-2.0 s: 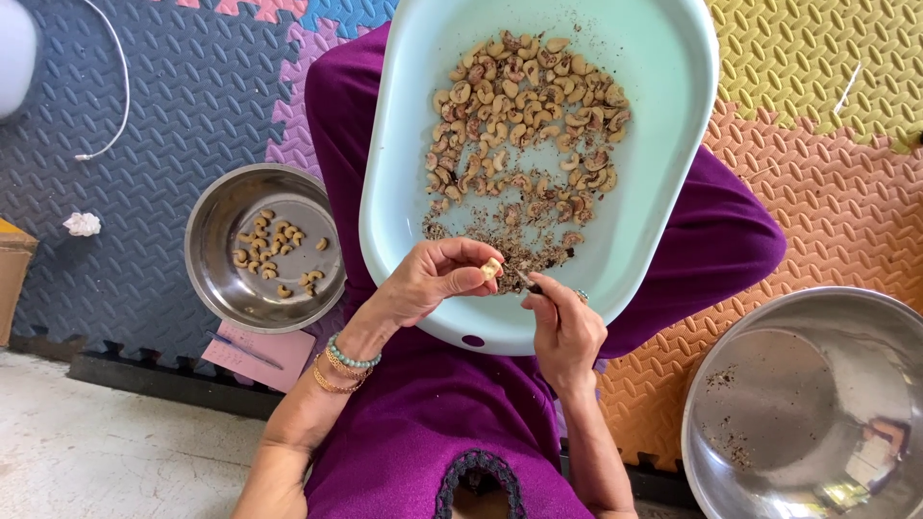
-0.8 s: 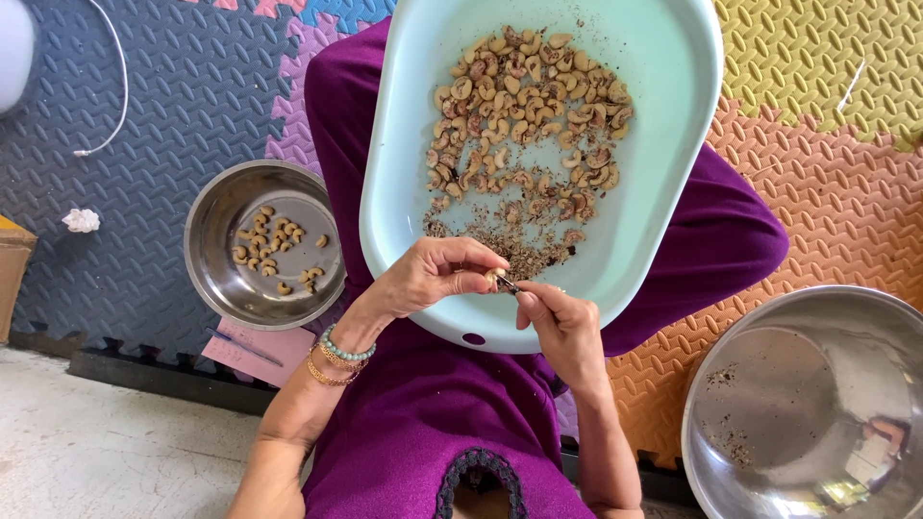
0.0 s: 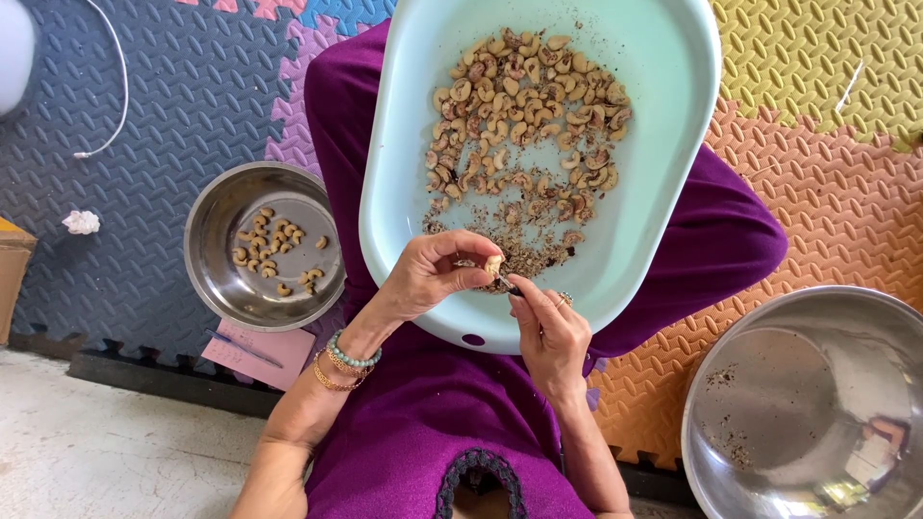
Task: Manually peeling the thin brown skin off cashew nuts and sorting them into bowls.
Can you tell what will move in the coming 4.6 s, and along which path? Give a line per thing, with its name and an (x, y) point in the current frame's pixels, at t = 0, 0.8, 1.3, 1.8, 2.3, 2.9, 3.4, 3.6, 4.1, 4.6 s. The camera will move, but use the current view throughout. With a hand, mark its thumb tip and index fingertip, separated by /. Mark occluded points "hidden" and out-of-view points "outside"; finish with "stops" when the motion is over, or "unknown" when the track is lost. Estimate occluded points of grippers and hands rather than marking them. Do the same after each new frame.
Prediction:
small black-handled peeling knife: (513, 290) (513, 290) (512, 284) (515, 289) (509, 291) (509, 289) (524, 282) (522, 281) (526, 285) (535, 280)
cashew nut: (493, 264) (493, 263) (493, 266) (491, 272) (492, 268) (494, 273) (408, 295) hidden hidden hidden
left hand: (488, 282)/(495, 252) (488, 279)/(494, 250) (487, 280)/(493, 252) (491, 290)/(498, 257) (489, 284)/(496, 256) (487, 287)/(498, 262) (401, 287)/(423, 290) (311, 285)/(325, 277) (475, 152)/(489, 151) (475, 159)/(484, 149)
right hand: (515, 296)/(509, 277) (517, 295)/(510, 278) (519, 288)/(516, 271) (521, 294)/(510, 278) (516, 296)/(510, 277) (519, 294)/(511, 273) (530, 291)/(520, 272) (525, 290)/(519, 273) (520, 290)/(519, 271) (527, 286)/(527, 267)

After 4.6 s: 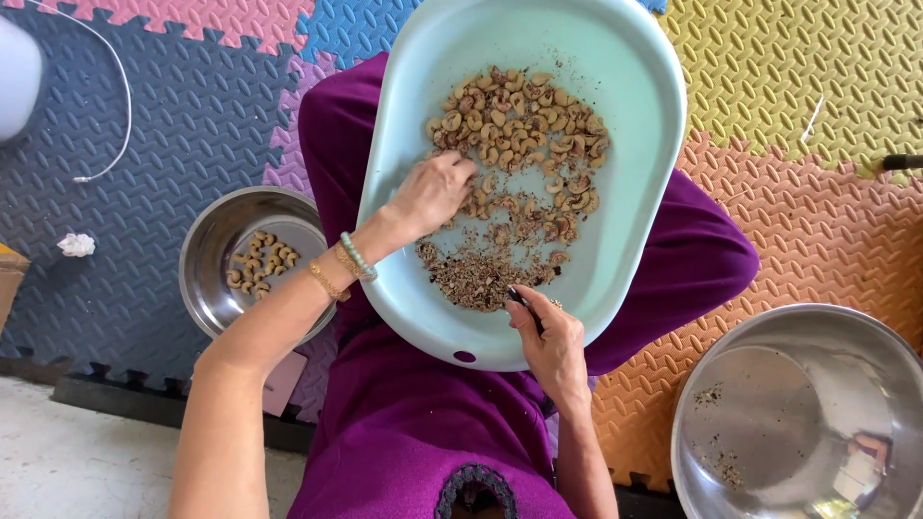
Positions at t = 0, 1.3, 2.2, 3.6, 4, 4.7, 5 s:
small black-handled peeling knife: (519, 300) (525, 303) (528, 306) (538, 307) (536, 305) (534, 298) (509, 304)
left hand: (463, 185)/(471, 175) (494, 303)/(501, 287) (496, 304)/(505, 291) (494, 304)/(499, 287) (494, 314)/(503, 287) (491, 300)/(500, 281) (483, 288)/(494, 270)
right hand: (511, 305)/(512, 287) (509, 295)/(509, 293) (510, 306)/(510, 308) (507, 302)/(509, 293) (511, 302)/(510, 291) (525, 304)/(514, 292) (520, 316)/(502, 303)

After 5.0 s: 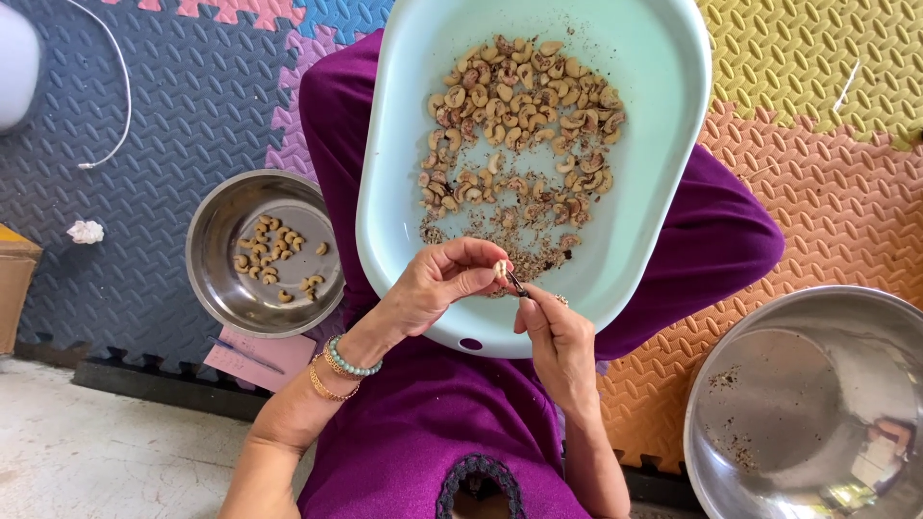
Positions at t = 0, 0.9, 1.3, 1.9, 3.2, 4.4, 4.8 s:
small black-handled peeling knife: (519, 288) (515, 290) (510, 293) (517, 294) (537, 295) (526, 287) (528, 288)
left hand: (491, 272)/(503, 253) (495, 286)/(498, 263) (496, 291)/(501, 270) (496, 283)/(499, 260) (484, 270)/(498, 267) (477, 270)/(486, 266) (489, 280)/(493, 274)
right hand: (530, 301)/(511, 288) (522, 299)/(509, 280) (520, 308)/(496, 304) (520, 303)/(512, 280) (514, 294)/(517, 274) (503, 282)/(505, 276) (505, 282)/(503, 276)

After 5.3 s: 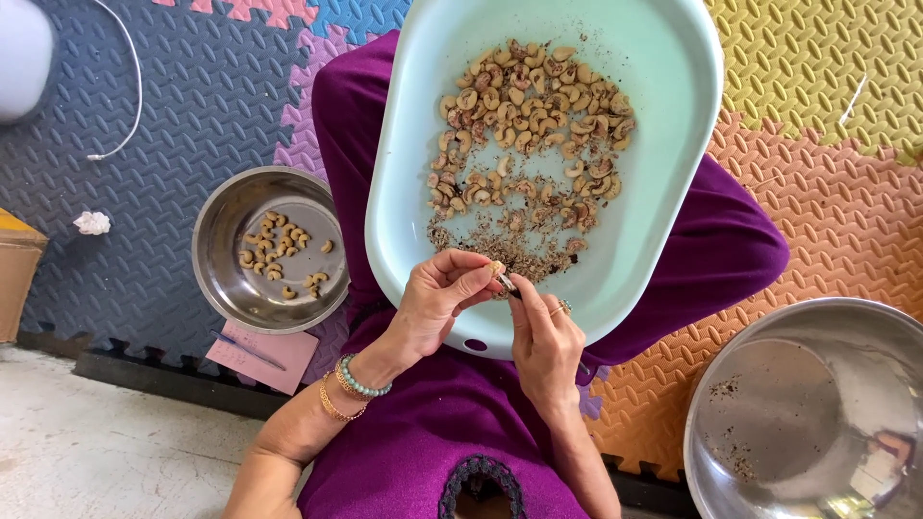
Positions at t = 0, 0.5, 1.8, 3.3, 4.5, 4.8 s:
small black-handled peeling knife: (512, 288) (510, 287) (520, 287) (553, 290) (546, 283) (542, 292)
left hand: (488, 270)/(490, 260) (491, 274)/(489, 264) (497, 293)/(493, 281) (462, 144)/(470, 143) (519, 274)/(534, 246) (512, 273)/(530, 249)
right hand: (517, 300)/(513, 276) (517, 295)/(514, 272) (527, 298)/(521, 279) (552, 297)/(548, 280) (545, 289)/(538, 270) (545, 299)/(538, 280)

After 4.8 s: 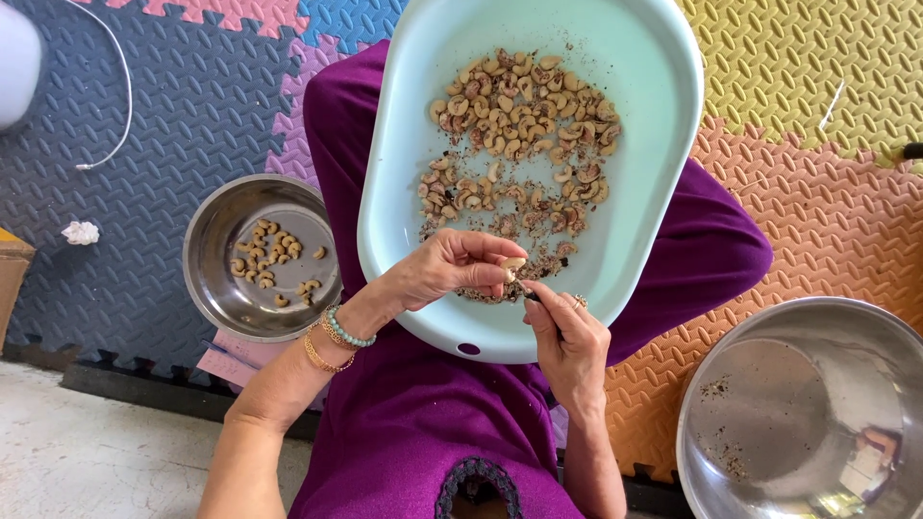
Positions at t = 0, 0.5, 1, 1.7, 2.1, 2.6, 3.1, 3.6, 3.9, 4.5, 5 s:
cashew nut: (513, 264) (512, 267) (511, 277) (500, 269) (496, 265) (502, 272) (500, 279) (501, 275) (501, 276) (495, 269) (496, 268)
left hand: (500, 276)/(517, 252) (498, 281)/(516, 253) (497, 293)/(513, 265) (491, 281)/(504, 256) (490, 279)/(503, 253) (488, 276)/(509, 261) (486, 282)/(507, 267) (490, 286)/(512, 268) (490, 284)/(511, 272) (490, 284)/(506, 259) (489, 282)/(505, 257)
right hand: (532, 301)/(524, 282) (529, 304)/(519, 286) (526, 309)/(517, 291) (532, 295)/(518, 280) (529, 298)/(520, 280) (529, 301)/(516, 283) (524, 305)/(504, 296) (528, 302)/(510, 290) stops

